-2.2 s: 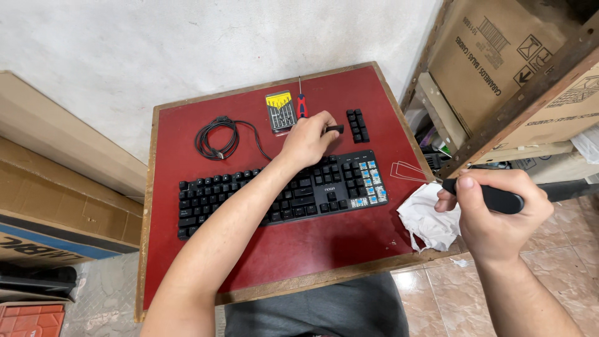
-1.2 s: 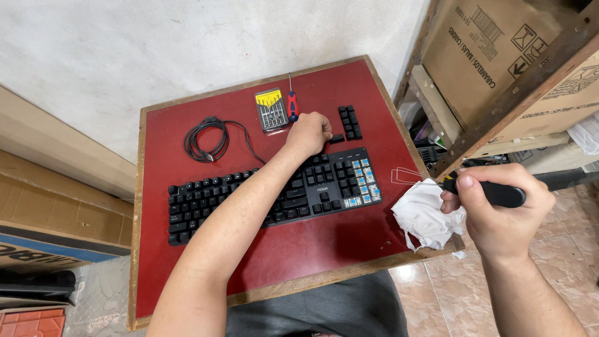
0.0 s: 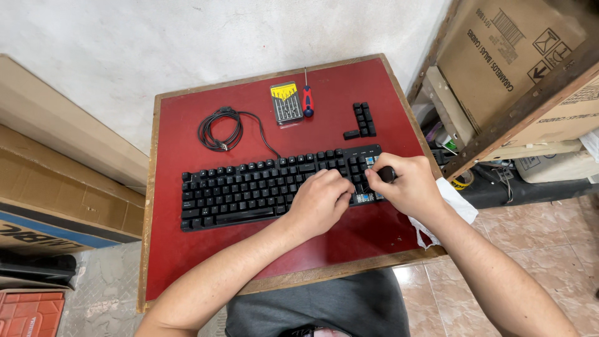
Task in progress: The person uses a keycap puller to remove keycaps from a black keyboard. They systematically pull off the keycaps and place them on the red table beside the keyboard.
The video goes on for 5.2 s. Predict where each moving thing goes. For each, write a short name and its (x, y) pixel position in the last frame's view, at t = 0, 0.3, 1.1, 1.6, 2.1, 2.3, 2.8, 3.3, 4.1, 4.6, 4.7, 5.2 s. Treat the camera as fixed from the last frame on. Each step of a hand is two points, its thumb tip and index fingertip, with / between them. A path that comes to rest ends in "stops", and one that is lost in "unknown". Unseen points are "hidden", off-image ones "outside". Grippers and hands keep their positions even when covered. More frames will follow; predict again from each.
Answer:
wire keycap puller with black handle: (386, 174) (382, 175) (388, 175) (395, 158) (399, 150) (397, 150) (400, 148) (405, 149) (413, 163) (428, 155) (432, 152) (438, 151)
small black keycap: hidden hidden hidden hidden hidden hidden hidden (369, 187) (372, 175) (384, 165) (389, 163) (394, 160)
left hand: (347, 191)/(348, 194) (357, 223)/(358, 209) (370, 244)/(370, 208) (375, 234)/(360, 197) (371, 223)/(364, 197) (370, 224)/(363, 196) (375, 226)/(364, 195) (372, 228)/(363, 196) (371, 185)/(370, 179) (368, 180)/(373, 169) (365, 179)/(375, 167) (373, 190)/(370, 186)
right hand: (372, 167)/(376, 176) (368, 168)/(373, 176) (376, 169)/(381, 176) (380, 159)/(383, 165) (383, 155)/(383, 158) (381, 157)/(381, 159) (382, 153)/(384, 158) (390, 149)/(392, 156) (376, 168)/(370, 159) (386, 164)/(382, 164) (391, 158)/(387, 158) (397, 154)/(394, 154)

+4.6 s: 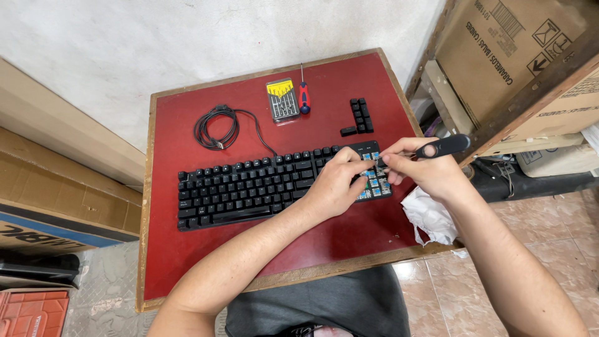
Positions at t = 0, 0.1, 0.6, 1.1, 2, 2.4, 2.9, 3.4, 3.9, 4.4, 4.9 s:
wire keycap puller with black handle: (426, 151) (431, 148) (437, 147) (432, 156) (411, 169) (413, 169) (430, 158) (421, 158) (416, 176) (395, 194) (384, 199)
small black keycap: (381, 162) (386, 160) (392, 157) (392, 168) hidden hidden (389, 169) (377, 166) (375, 158) hidden hidden
left hand: (366, 177)/(371, 166) (363, 176)/(373, 164) (372, 187)/(368, 183) (371, 188)/(363, 188) (367, 186)/(360, 185) (365, 186)/(359, 185) (362, 184)/(356, 174) (383, 179)/(384, 153) (377, 163)/(377, 146) (367, 162)/(377, 158) (357, 163)/(364, 163)
right hand: (384, 160)/(379, 160) (389, 155)/(385, 155) (395, 150)/(392, 150) (393, 165)/(390, 165) (382, 178)/(380, 178) (386, 179)/(383, 179) (394, 165)/(388, 162) (381, 163)/(377, 162) (380, 165)/(377, 150) (366, 177)/(366, 183) (358, 178)/(363, 176)

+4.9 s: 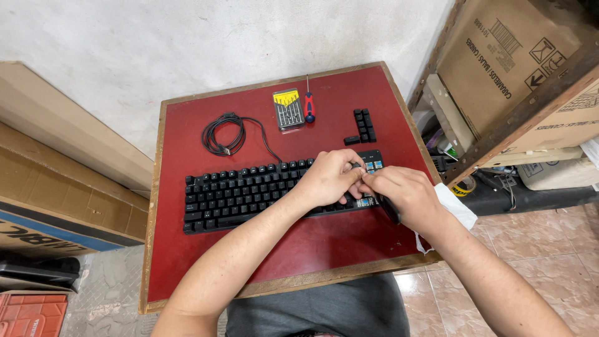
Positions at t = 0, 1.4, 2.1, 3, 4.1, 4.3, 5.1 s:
wire keycap puller with black handle: (386, 205) (441, 198) (443, 198) (442, 190) (390, 175) (379, 179) (379, 172)
left hand: (359, 170)/(366, 170) (347, 129)/(346, 124) (353, 128)/(355, 130) (352, 127)/(354, 133) (353, 188)/(354, 188) (351, 208)/(351, 213) (362, 237)/(353, 203)
right hand: (360, 184)/(364, 182) (404, 181)/(405, 180) (406, 182)/(407, 182) (409, 174)/(410, 176) (376, 173)/(378, 182) (364, 177)/(371, 183) (363, 173)/(369, 180)

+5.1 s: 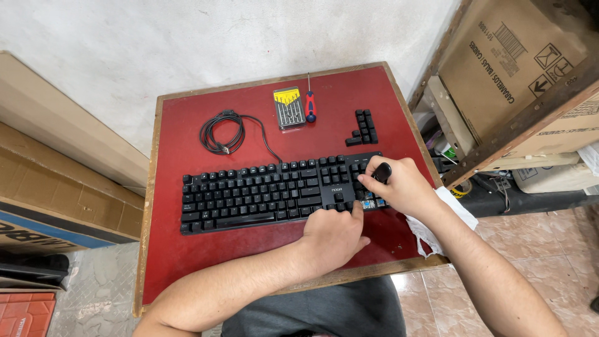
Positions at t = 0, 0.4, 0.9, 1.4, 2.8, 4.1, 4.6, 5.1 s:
wire keycap puller with black handle: (381, 174) (385, 168) (392, 161) (407, 160) (440, 162) (448, 168) stops
small black keycap: (359, 195) (359, 195) (362, 192) (358, 188) hidden (348, 134) (350, 135) hidden
left hand: (362, 240)/(354, 205) (360, 226)/(351, 205) (360, 227)/(353, 204) (362, 206)/(355, 189) (343, 121)/(346, 120) (348, 128)/(347, 133) (351, 129)/(349, 133) (351, 125)/(354, 129)
right hand: (364, 175)/(371, 182) (371, 171)/(372, 178) (376, 166)/(376, 176) (386, 162)/(388, 175) (440, 146)/(432, 153) (449, 152)/(440, 160) stops

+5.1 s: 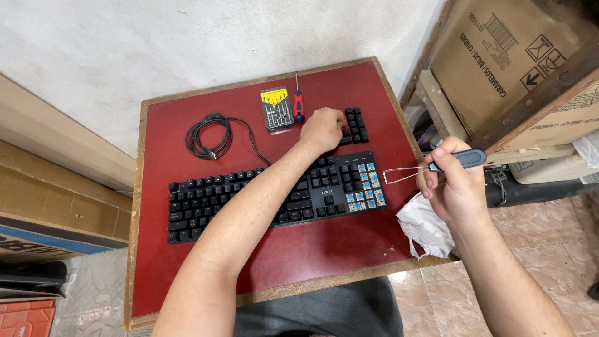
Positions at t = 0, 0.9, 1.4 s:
wire keycap puller with black handle: (436, 167) (405, 175) (380, 172)
left hand: (340, 123)/(344, 126) (337, 128)/(344, 126) (356, 234)/(357, 208)
right hand: (437, 150)/(429, 159) (383, 165)/(386, 175) (366, 167)/(373, 177)

